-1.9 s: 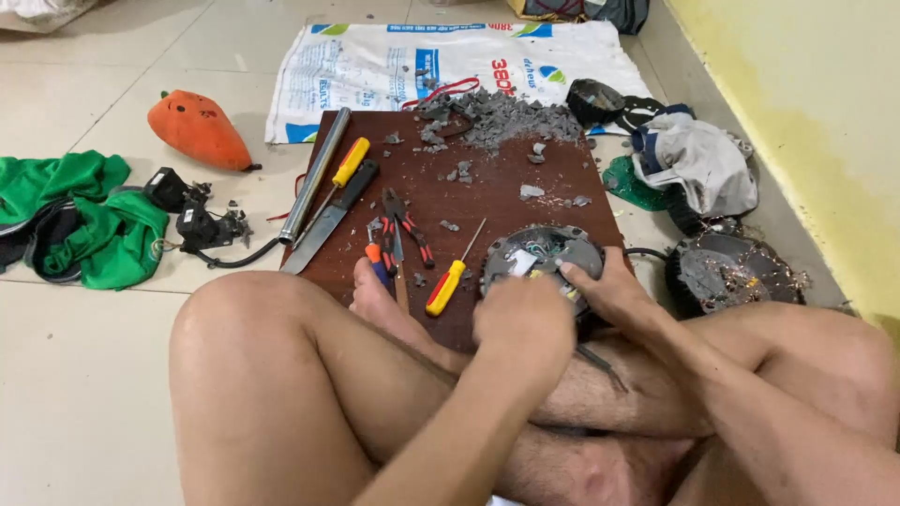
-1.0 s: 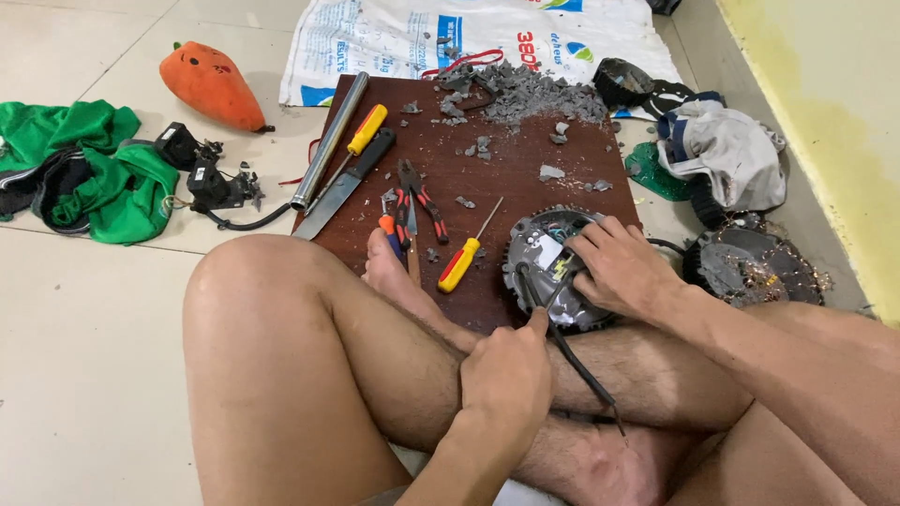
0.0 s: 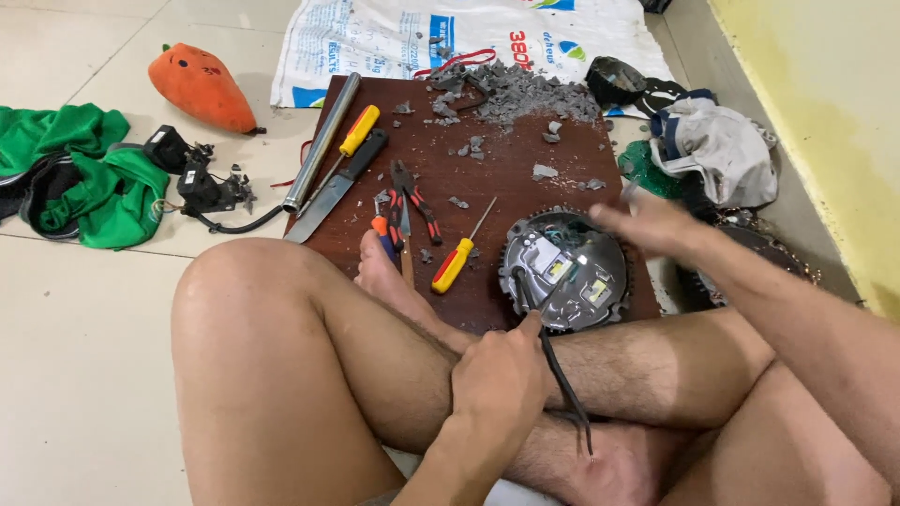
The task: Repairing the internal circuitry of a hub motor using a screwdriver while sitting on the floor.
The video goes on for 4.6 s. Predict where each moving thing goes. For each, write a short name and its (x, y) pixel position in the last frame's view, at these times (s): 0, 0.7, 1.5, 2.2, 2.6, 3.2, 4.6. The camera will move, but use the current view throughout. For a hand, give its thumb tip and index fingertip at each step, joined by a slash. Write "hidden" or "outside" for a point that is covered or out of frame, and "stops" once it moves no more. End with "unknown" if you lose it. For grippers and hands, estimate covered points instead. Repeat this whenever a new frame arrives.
long thin metal screwdriver: (548, 298) (532, 291) (559, 282) (527, 304) (521, 311) (511, 284) (503, 233)
small grey chunk of potting compound: hidden hidden hidden hidden (571, 189) (510, 180) (510, 180)
left hand: (526, 351)/(534, 325) (508, 339)/(520, 309) (553, 303)/(554, 298) (504, 334)/(516, 324) (502, 344)/(517, 329) (498, 322)/(500, 299) (488, 246)/(492, 242)
right hand: (585, 211)/(621, 188) (579, 251)/(597, 231) (589, 243)/(613, 225) (557, 256)/(561, 246) (563, 204)/(586, 190) (585, 244)/(608, 249) (585, 239)/(591, 239)

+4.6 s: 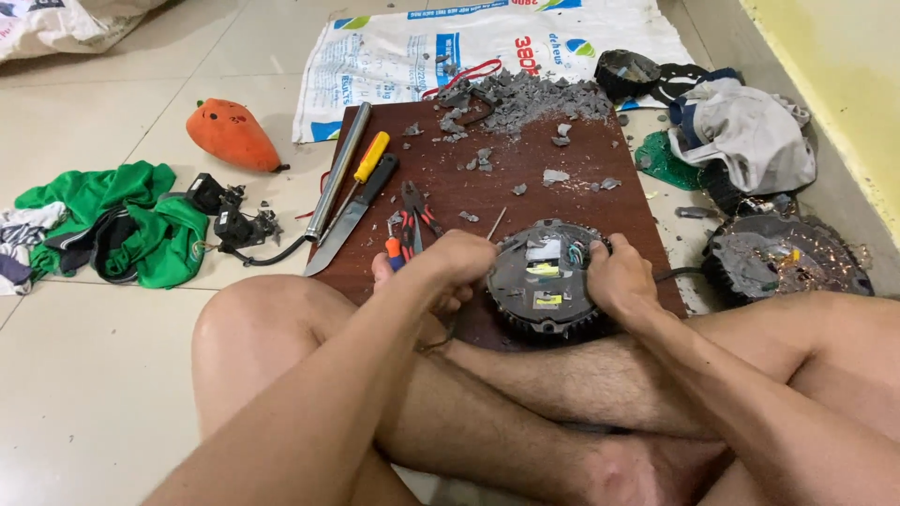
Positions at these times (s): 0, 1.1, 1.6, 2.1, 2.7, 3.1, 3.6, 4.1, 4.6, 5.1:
long thin metal screwdriver: (503, 247) (495, 272) (495, 277) (485, 284) (472, 294) (467, 249) (511, 262) (494, 262) (485, 301) (501, 300)
small white rectangular component: (543, 250) hidden (535, 253) (532, 254) (532, 227) (569, 243) (543, 302) (587, 267) (759, 251) (759, 251)
left hand: (488, 263)/(495, 257) (478, 320)/(490, 291) (480, 321)/(492, 303) (469, 326)/(479, 318) (451, 329)/(467, 328) (460, 293)/(479, 294) (531, 300)/(521, 296) (512, 303)/(511, 304) (471, 314)/(470, 320) (481, 326)/(484, 317)
right hand: (593, 245)/(603, 243) (522, 251)/(533, 238) (523, 249)/(533, 239) (536, 252)/(550, 243) (519, 239)/(529, 230) (571, 258)/(565, 247) (556, 309)/(530, 287) (596, 257)/(584, 263) (609, 231)/(635, 238) (561, 264)/(616, 251)

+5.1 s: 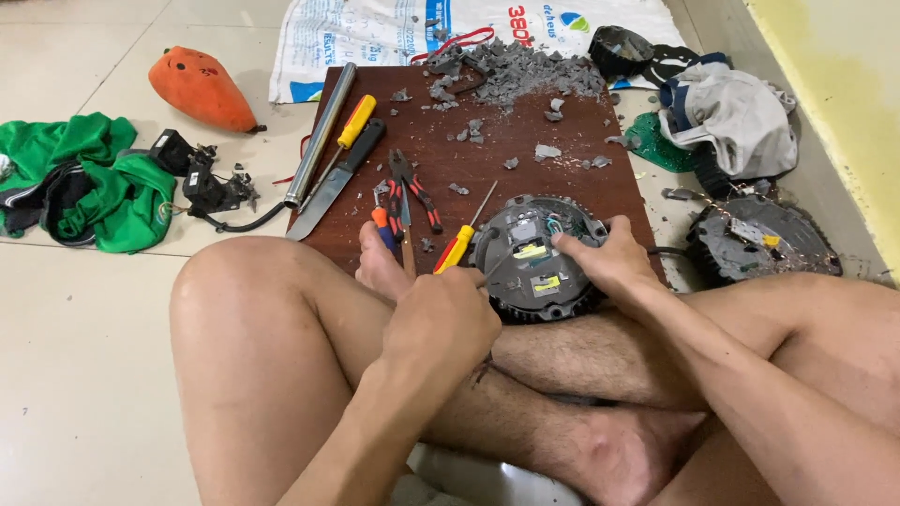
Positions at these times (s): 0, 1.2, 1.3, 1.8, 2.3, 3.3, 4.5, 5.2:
round grey finned motor housing with cable: (540, 259) (543, 258) (546, 257) (546, 256) (549, 258) (547, 259) (550, 254) (556, 242)
long thin metal screwdriver: (495, 270) (488, 280) (494, 278) (512, 287) (493, 271) (497, 271) (508, 266) (514, 255)
left hand: (475, 296)/(476, 287) (464, 305)/(476, 300) (476, 324)/(486, 320) (516, 322)/(529, 305) (477, 291)/(486, 291) (482, 315)/(488, 308) (499, 279)/(510, 266) (492, 266)/(518, 263)
right hand: (555, 236)/(607, 226) (541, 207)/(567, 196) (543, 209)/(568, 196) (548, 208)/(579, 192) (554, 211)/(579, 205) (553, 210)/(573, 209) (562, 206)/(583, 202) (553, 199)/(589, 198)

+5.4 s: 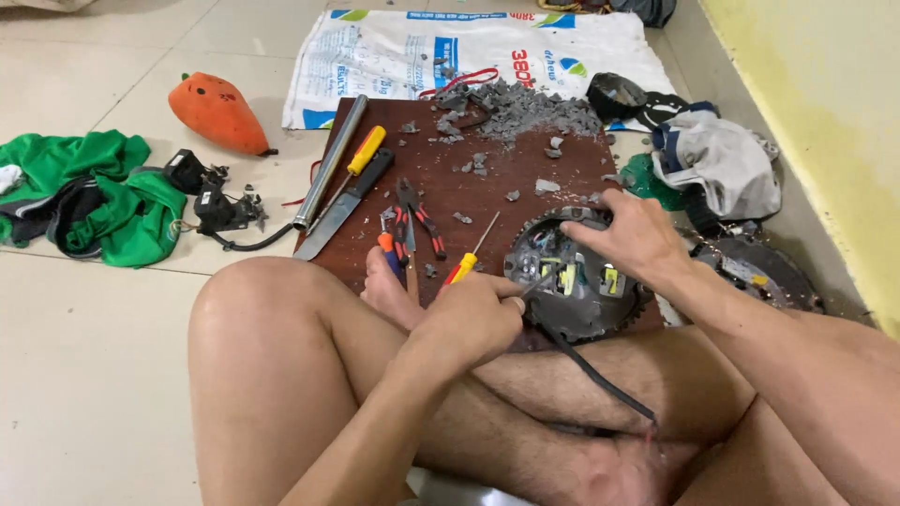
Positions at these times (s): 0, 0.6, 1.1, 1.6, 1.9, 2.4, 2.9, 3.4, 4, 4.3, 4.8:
round grey finned motor housing with cable: (577, 274) (578, 278) (596, 262) (600, 265) (595, 273) (582, 277) (580, 277) (584, 276) (577, 282) (583, 275) (591, 267)
long thin metal screwdriver: (534, 285) (560, 287) (581, 289) (602, 300) (520, 299) (524, 284) (506, 285) (502, 280) (523, 269) (524, 273) (527, 279)
left hand: (515, 301)/(531, 294) (529, 299)/(524, 299) (583, 328)/(581, 302) (616, 323)/(606, 303) (516, 314)/(523, 295) (508, 299)/(521, 289) (489, 298)/(509, 295) (492, 302)/(504, 287) (498, 269)/(499, 284) (537, 288)/(529, 290) (585, 299)/(593, 295)
right hand: (564, 227)/(597, 219) (558, 235)/(590, 221) (576, 217)/(622, 198) (607, 215)/(647, 228) (596, 225)/(637, 230) (574, 232)/(606, 219) (574, 231)/(607, 220) (578, 228)/(612, 223) (565, 235)/(593, 225) (570, 227)/(604, 224) (603, 218)/(649, 226)

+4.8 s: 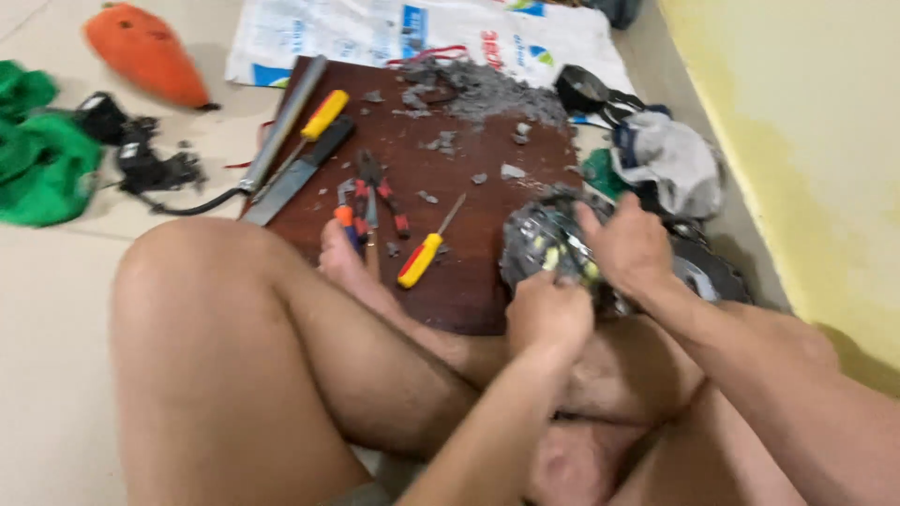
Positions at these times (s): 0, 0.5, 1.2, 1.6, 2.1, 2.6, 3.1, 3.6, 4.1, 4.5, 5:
round grey finned motor housing with cable: (562, 256) (541, 266) (540, 271) (541, 268) (528, 268) (527, 266) (523, 271) (529, 269) stops
long thin metal screwdriver: (503, 261) (505, 268) (530, 274) (550, 289) (505, 274) (501, 270) (496, 267) (536, 284) (515, 271) (532, 276) (521, 283)
left hand: (560, 285)/(565, 282) (488, 280)/(496, 267) (527, 300)/(534, 291) (555, 315)/(552, 301) (484, 285)/(495, 279) (477, 278)/(483, 268) (480, 279)/(489, 265) (539, 320)/(538, 295) (495, 281)/(502, 274) (526, 310)/(528, 293) (507, 322)/(510, 299)
right hand: (579, 208)/(620, 221) (542, 210)/(572, 215) (545, 222)/(577, 223) (565, 224)/(598, 238) (559, 221)/(581, 234) (549, 218)/(569, 233) (561, 218)/(567, 234) (571, 213)/(571, 248) (571, 221)/(579, 234) (559, 230)/(576, 214) (540, 245)/(544, 237)

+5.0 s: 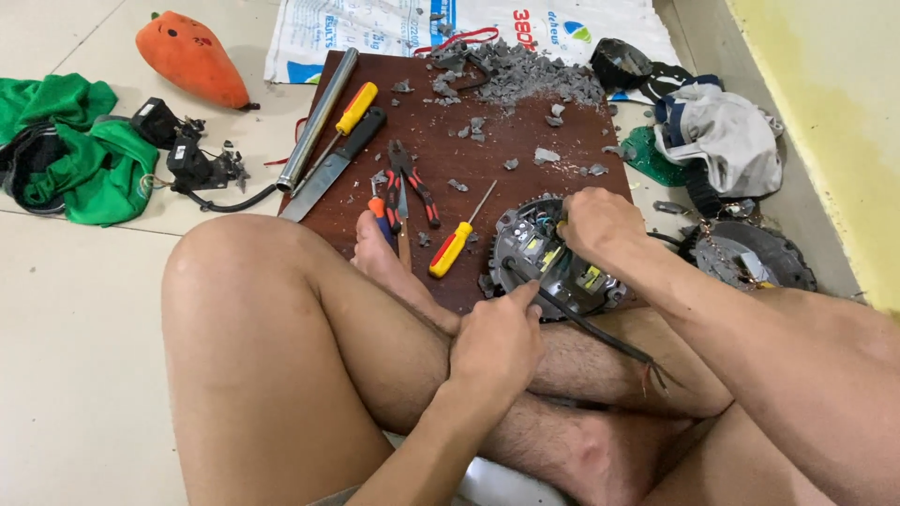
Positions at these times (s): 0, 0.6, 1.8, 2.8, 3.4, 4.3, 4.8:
round grey finned motor housing with cable: (557, 260) (557, 260) (556, 259) (544, 256) (544, 257) (577, 238) (599, 246)
long thin metal screwdriver: (547, 270) (547, 269) hidden hidden hidden (529, 248) (518, 260)
small yellow component: (564, 215) (751, 210) (712, 270) (712, 270) (712, 270) (712, 270) hidden
left hand: (533, 311)/(537, 287) (532, 314)/(537, 282) (531, 224)/(532, 234) (521, 271)/(517, 275) (538, 288)/(537, 276) (538, 270)/(537, 266) (512, 279)/(503, 274)
right hand: (568, 230)/(571, 221) (756, 213)/(754, 223) (563, 218)/(572, 210) (571, 215)/(590, 217) (586, 211)/(596, 231) (594, 191)/(619, 196) (584, 199)/(600, 180)

